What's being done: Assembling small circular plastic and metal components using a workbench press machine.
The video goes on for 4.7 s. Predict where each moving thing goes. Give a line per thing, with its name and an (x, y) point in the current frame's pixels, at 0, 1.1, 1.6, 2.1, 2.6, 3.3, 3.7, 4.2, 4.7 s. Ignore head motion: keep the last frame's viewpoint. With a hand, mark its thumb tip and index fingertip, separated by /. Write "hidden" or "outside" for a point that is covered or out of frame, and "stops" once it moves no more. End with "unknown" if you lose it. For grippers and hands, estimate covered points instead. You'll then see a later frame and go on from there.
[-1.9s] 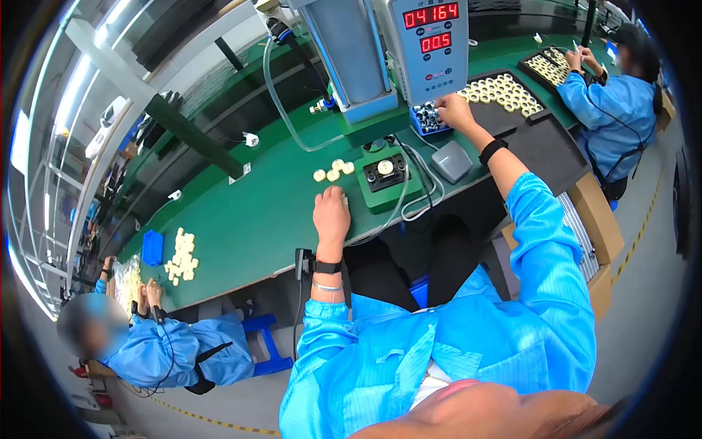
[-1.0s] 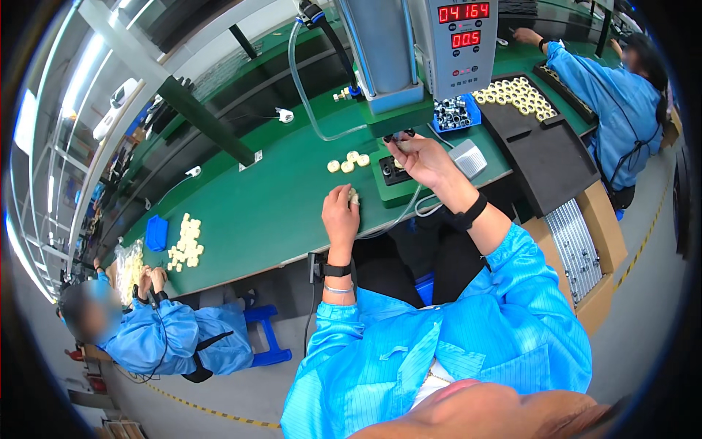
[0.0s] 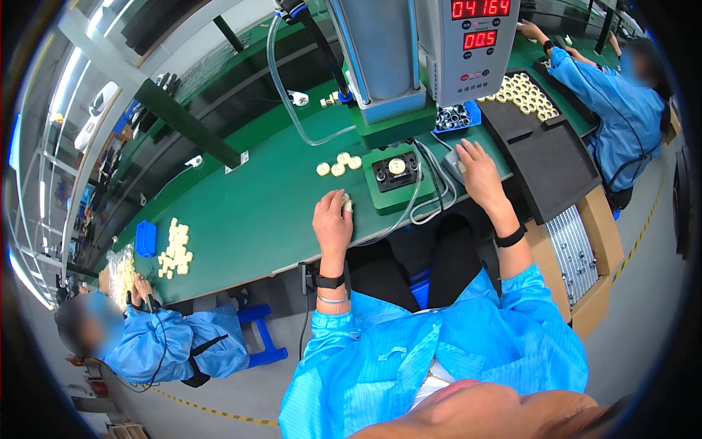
cream plastic wheel: (396, 166) (391, 143) (524, 104) (534, 113) hidden hidden hidden hidden hidden
cream plastic wheel: (346, 200) (346, 199) (345, 199) (344, 196) (395, 165) stops
cream plastic wheel: (322, 169) (322, 169) (322, 169) (322, 169) (322, 169) (327, 174) (333, 197) stops
cream plastic wheel: (338, 169) (338, 169) (338, 169) (338, 169) (338, 169) (338, 169) (341, 190) stops
small metal insert: hidden hidden hidden hidden hidden (437, 106) (391, 141) (394, 142) hidden
left hand: (345, 206)/(342, 191) (345, 206)/(344, 190) (343, 205)/(341, 191) (342, 205)/(341, 189) (394, 170)/(395, 155) (326, 177)/(323, 160) (330, 202)/(328, 186) (333, 205)/(328, 190) (334, 207)/(330, 191)
right hand: (465, 165)/(458, 147) (384, 153)/(386, 138) (524, 104)/(523, 100) (535, 112)/(535, 112) (500, 115)/(497, 101) (441, 109)/(438, 107) (408, 146)/(397, 142) (414, 151)/(398, 133) (452, 160)/(450, 140)

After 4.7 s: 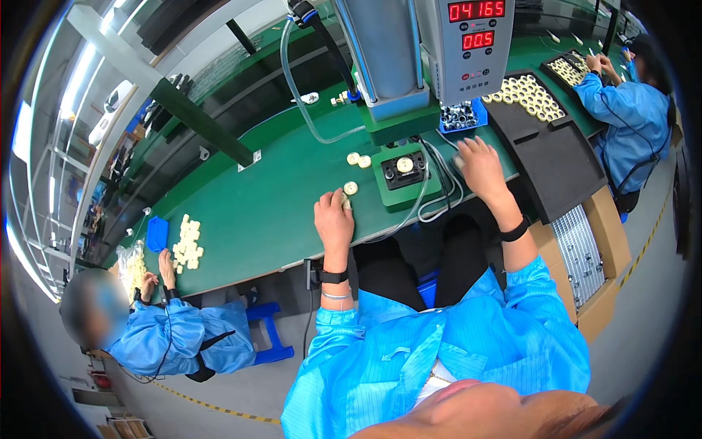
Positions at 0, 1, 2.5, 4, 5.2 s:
cream plastic wheel: (405, 165) (400, 143) (513, 99) hidden hidden
cream plastic wheel: (344, 199) (343, 198) (340, 202) (402, 166) (402, 166)
left hand: (344, 205)/(339, 190) (345, 206)/(341, 191) (341, 210)/(338, 195) (380, 187)/(373, 161) (352, 205)/(350, 189)
right hand: (459, 161)/(457, 141) (398, 165)/(406, 133) (518, 104)/(513, 100) (452, 110)/(451, 108) (411, 147)/(398, 135)

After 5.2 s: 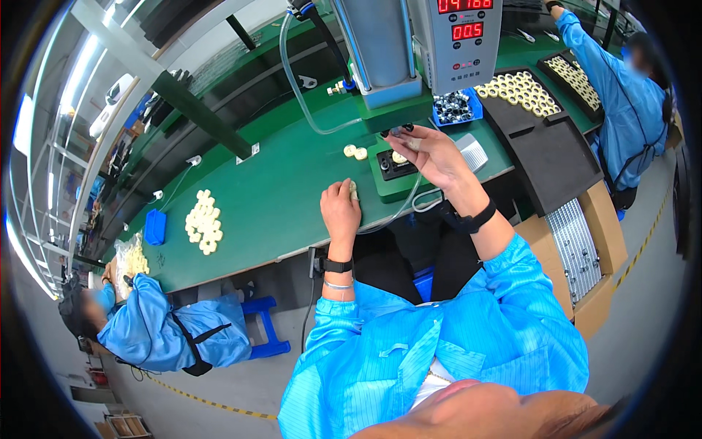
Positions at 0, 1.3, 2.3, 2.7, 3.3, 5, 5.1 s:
cream plastic wheel: (399, 157) (399, 157) (537, 117) (537, 117) hidden hidden hidden
cream plastic wheel: (352, 187) (352, 187) (353, 183) (385, 157) (401, 155) stops
cream plastic wheel: (350, 150) (350, 150) (350, 150) (350, 150) (350, 150) (347, 190) (347, 190)
small metal insert: (395, 132) (399, 151) hidden hidden hidden hidden hidden
left hand: (350, 196)/(348, 180) (351, 195)/(346, 180) (351, 191)/(344, 175) (383, 167)/(378, 150) (398, 168)/(398, 151) (347, 194)/(347, 181) (347, 194)/(347, 181)
right hand: (408, 137)/(396, 126) (444, 153)/(453, 125) (536, 117)/(535, 110) (542, 117)/(540, 115) (479, 113)/(478, 97) (418, 130)/(402, 125) (418, 130)/(402, 125)

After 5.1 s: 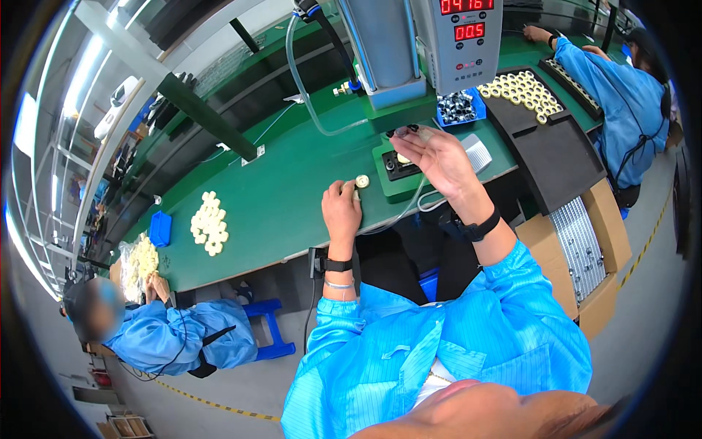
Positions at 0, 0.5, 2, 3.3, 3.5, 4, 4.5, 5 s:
cream plastic wheel: (403, 158) (403, 158) (426, 141) (534, 113) (536, 111) (537, 114) hidden hidden
small metal insert: (400, 133) hidden (426, 141) hidden hidden hidden hidden hidden
left hand: (353, 195)/(352, 182) (354, 196)/(352, 183) (357, 195)/(354, 183) (349, 199)/(349, 186) (349, 199)/(349, 186) (351, 198)/(350, 185) (304, 213)/(288, 200) (213, 223)/(197, 217)
right hand: (423, 131)/(407, 126) (445, 145)/(440, 126) (422, 151)/(423, 132) (534, 116)/(532, 111) (533, 115)/(534, 113) (536, 116)/(537, 114) (528, 147)/(526, 134) (240, 232)/(224, 201)

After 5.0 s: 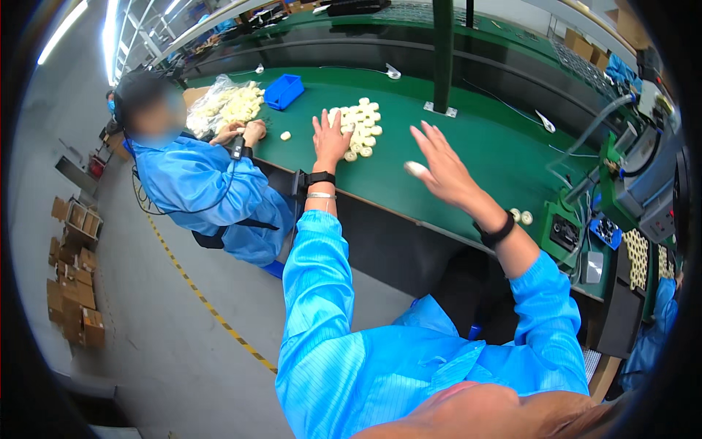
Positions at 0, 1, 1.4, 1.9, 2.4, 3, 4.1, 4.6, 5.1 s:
pile of cream plastic wheels: (356, 127) (358, 140) (414, 160) (479, 186) (505, 195) (509, 187) stops
cream plastic wheel: hidden hidden (339, 112) (339, 112) (339, 112) (343, 116) (552, 225) (565, 229) (568, 230)
left hand: (352, 130)/(338, 112) (356, 134)/(347, 117) (413, 145)/(404, 128) (478, 157)/(472, 149) (498, 166)/(496, 153) (359, 118)/(345, 103) (542, 224)/(551, 208) (558, 225)/(566, 219) (541, 236)/(556, 214)
right hand: (408, 168)/(414, 128) (357, 124)/(347, 115) (410, 134)/(404, 124) (477, 151)/(473, 144) (513, 136)/(511, 141) (470, 241)/(463, 216) (611, 289)/(608, 277) (628, 293)/(628, 280) (607, 218)/(606, 216)

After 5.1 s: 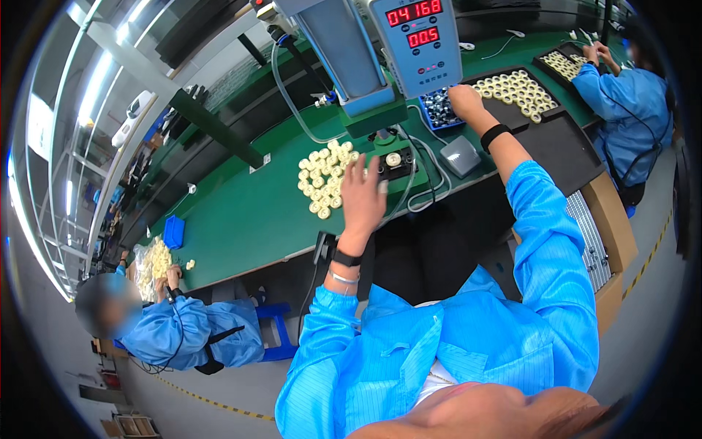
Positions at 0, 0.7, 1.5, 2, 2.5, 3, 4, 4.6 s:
cream plastic wheel: (393, 160) (393, 160) (393, 160) (393, 160) (393, 160) (393, 160) (391, 142) (520, 109)
cream plastic wheel: hidden hidden hidden hidden (337, 203) (337, 203) (336, 204) (347, 190)
small metal insert: hidden (451, 107) (389, 142) (389, 138) hidden hidden hidden hidden
left hand: (382, 183)/(375, 158) (334, 219)/(330, 203) (340, 214)/(337, 205) (339, 214)/(336, 206) (341, 212)/(337, 205) (340, 214)/(334, 199) (338, 214)/(336, 205) (350, 201)/(344, 185)
right hand: (457, 99)/(456, 99) (457, 115)/(451, 109) (394, 143)/(391, 137) (400, 143)/(391, 131) (458, 139)/(449, 115) (454, 165)/(451, 147) (390, 152)/(390, 133) (521, 114)/(520, 104)

